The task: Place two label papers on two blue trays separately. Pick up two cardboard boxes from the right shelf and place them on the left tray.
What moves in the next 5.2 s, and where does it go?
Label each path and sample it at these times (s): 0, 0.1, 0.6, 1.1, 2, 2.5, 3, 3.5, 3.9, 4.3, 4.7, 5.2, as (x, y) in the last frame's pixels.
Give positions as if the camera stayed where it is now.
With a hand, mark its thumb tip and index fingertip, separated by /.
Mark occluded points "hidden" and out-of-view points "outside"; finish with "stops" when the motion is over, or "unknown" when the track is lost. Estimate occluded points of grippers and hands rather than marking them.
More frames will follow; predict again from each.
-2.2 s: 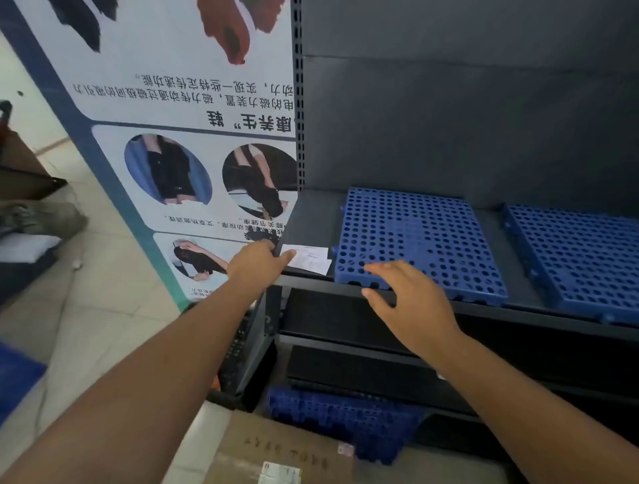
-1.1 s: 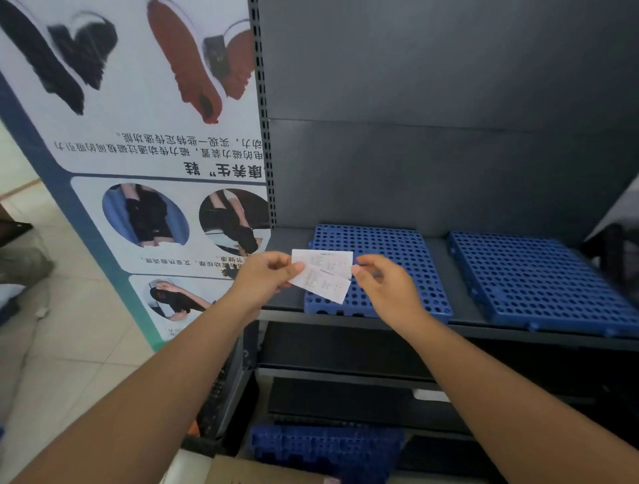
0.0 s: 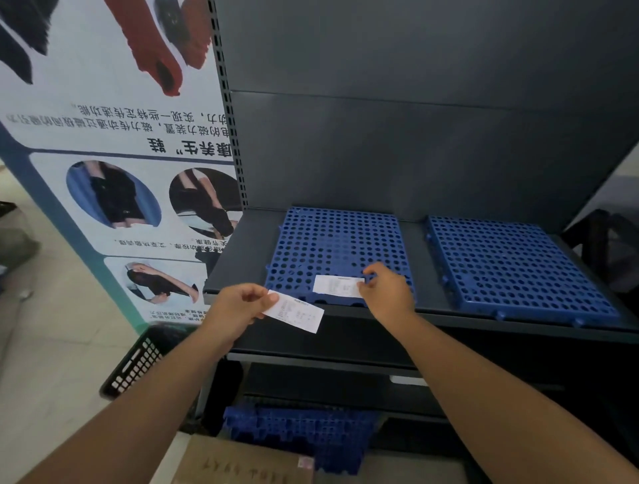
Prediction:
white label paper: (295, 312) (295, 314) (322, 299) (436, 258) (572, 273) (529, 297) (536, 301) stops
left hand: (276, 295)/(273, 300) (278, 296)/(275, 301) (300, 282)/(300, 288) (415, 242)/(416, 255) (515, 265)/(509, 276) (480, 290)/(477, 301) (538, 306)/(529, 299) outside outside outside outside outside
right hand: (362, 281)/(364, 274) (361, 281)/(363, 275) (363, 273)/(361, 282) (474, 273)/(474, 275) (626, 275)/(621, 281) (570, 297)/(567, 306) (606, 302)/(606, 301) outside outside outside outside outside

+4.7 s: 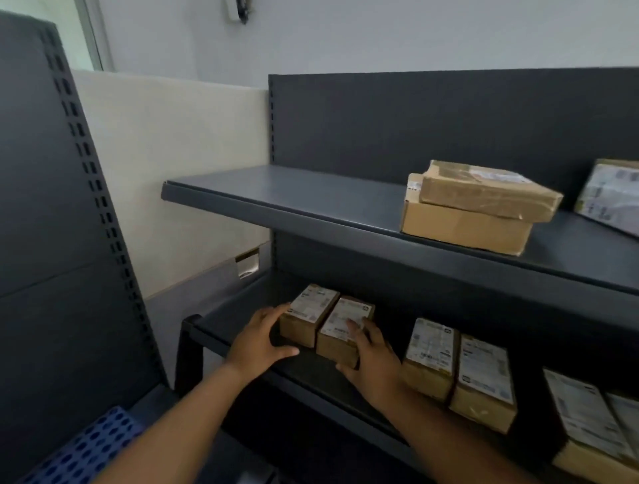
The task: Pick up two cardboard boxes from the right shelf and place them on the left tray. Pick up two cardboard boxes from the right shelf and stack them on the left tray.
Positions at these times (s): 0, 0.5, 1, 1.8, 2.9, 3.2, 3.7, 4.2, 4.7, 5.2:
small labeled cardboard box: (309, 313) (309, 317) (237, 357) hidden hidden hidden hidden hidden hidden hidden
small labeled cardboard box: (343, 328) (345, 329) (302, 353) outside outside stops
left hand: (299, 352)/(290, 300) (301, 346)/(298, 313) (241, 415)/(218, 365) unknown
right hand: (335, 365)/(348, 318) (342, 362)/(349, 321) (321, 408)/(315, 350) unknown

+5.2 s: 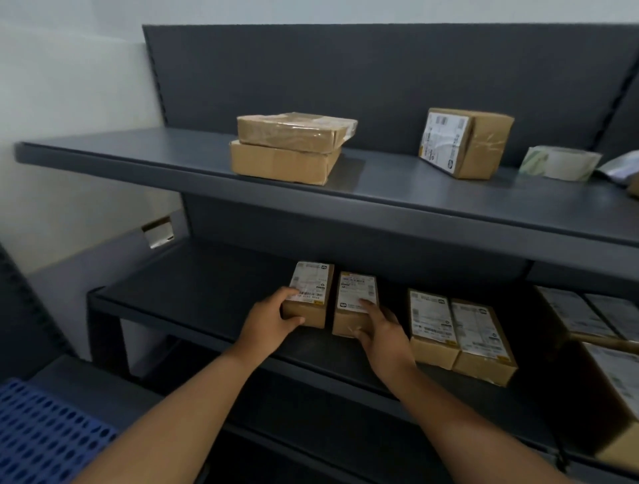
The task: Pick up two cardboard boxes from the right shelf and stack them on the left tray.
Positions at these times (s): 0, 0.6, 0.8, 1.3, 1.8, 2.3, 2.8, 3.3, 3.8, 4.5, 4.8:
small labeled cardboard box: (309, 292) (50, 384) outside hidden hidden hidden hidden hidden hidden hidden hidden
small labeled cardboard box: (355, 302) (190, 344) outside hidden hidden hidden hidden hidden hidden hidden hidden
small labeled cardboard box: (432, 326) (432, 326) (432, 326) (432, 326) (432, 326) (432, 326) (432, 326) (432, 326) (432, 326) (435, 328) (372, 328)
small labeled cardboard box: (482, 340) (482, 340) (482, 340) (482, 340) (482, 340) (482, 340) (482, 340) (482, 340) (482, 340) (484, 337) (426, 328)
left hand: (303, 321)/(301, 293) (58, 451)/(21, 411) outside unknown
right hand: (358, 329)/(362, 295) (212, 388)/(200, 343) outside unknown

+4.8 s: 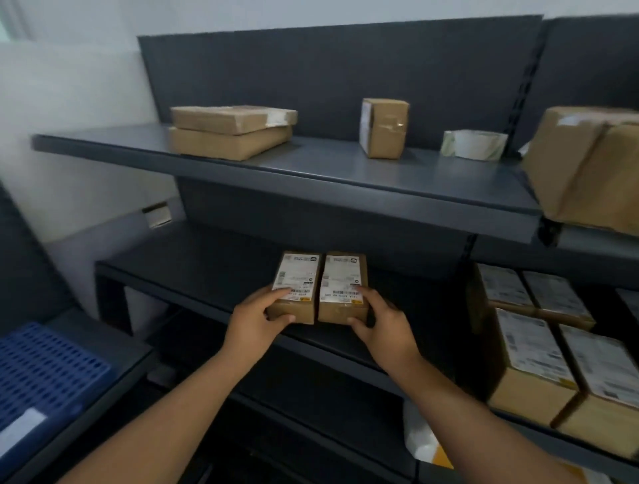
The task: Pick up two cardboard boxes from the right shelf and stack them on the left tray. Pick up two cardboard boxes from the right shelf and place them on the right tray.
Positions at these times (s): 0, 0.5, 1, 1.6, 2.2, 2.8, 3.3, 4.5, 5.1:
small labeled cardboard box: (295, 285) outside hidden hidden hidden hidden hidden hidden hidden
small labeled cardboard box: (342, 287) (11, 328) outside outside outside outside stops
tall labeled cardboard box: (529, 364) hidden hidden hidden hidden hidden hidden (533, 364) (475, 341)
tall labeled cardboard box: (601, 387) hidden hidden hidden hidden hidden hidden (614, 391) (552, 360)
left hand: (292, 321)/(293, 289) outside unknown
right hand: (350, 322)/(355, 284) (27, 378)/(23, 325) outside outside outside outside (27, 369)/(47, 303) (607, 412)/outside (533, 390)/(563, 338)

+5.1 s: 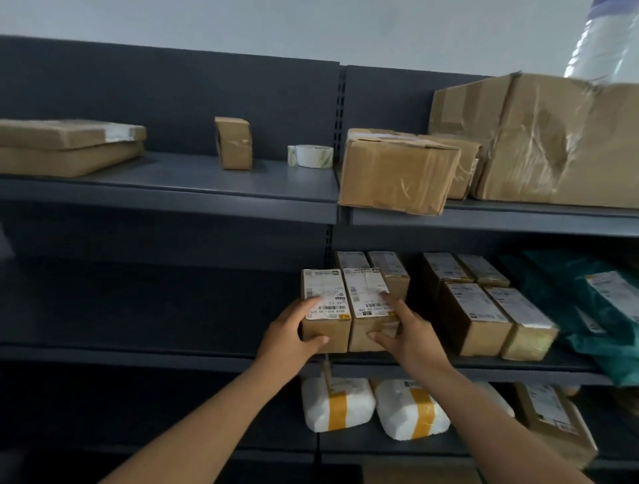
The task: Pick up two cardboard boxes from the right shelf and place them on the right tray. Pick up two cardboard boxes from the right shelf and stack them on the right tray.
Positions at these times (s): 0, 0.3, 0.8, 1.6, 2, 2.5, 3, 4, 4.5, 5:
tall labeled cardboard box: (326, 308) (214, 317) outside outside outside outside outside stops
tall labeled cardboard box: (371, 306) (261, 309) outside outside outside outside outside stops
tall labeled cardboard box: (351, 260) (351, 260) (351, 260) (351, 260) (351, 260) (351, 260) (351, 260) (351, 260) (351, 260) (360, 274)
left hand: (324, 340)/(322, 297) (213, 358)/(199, 310) outside outside outside outside outside (294, 352)/(277, 303) (357, 309)/(339, 271) (358, 292)/(355, 269)
right hand: (369, 334)/(382, 291) (265, 341)/(275, 291) outside outside outside outside outside (377, 341)/(394, 308) (397, 302)/(410, 270) (396, 292)/(393, 266)

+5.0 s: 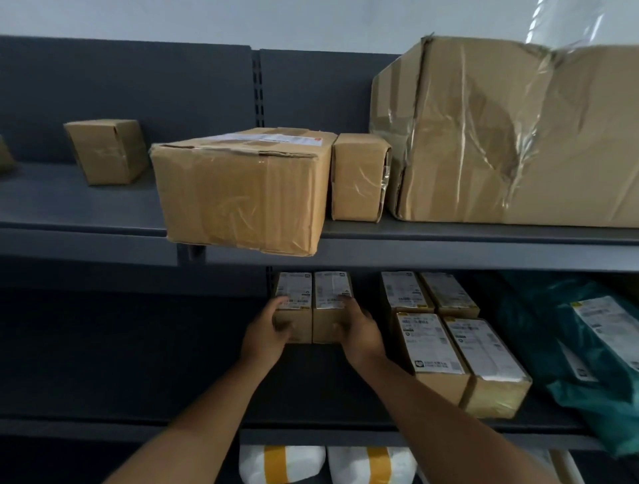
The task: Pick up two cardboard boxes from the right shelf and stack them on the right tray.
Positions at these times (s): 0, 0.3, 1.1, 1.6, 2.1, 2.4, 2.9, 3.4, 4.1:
tall labeled cardboard box: (294, 305) (266, 303) outside hidden hidden hidden hidden hidden hidden
tall labeled cardboard box: (332, 305) (308, 302) outside outside outside outside outside outside hidden
left hand: (294, 326)/(290, 298) (264, 324)/(261, 297) outside unknown
right hand: (340, 326)/(338, 294) (320, 321)/(315, 291) outside outside outside outside outside outside (140, 402)/(178, 338)

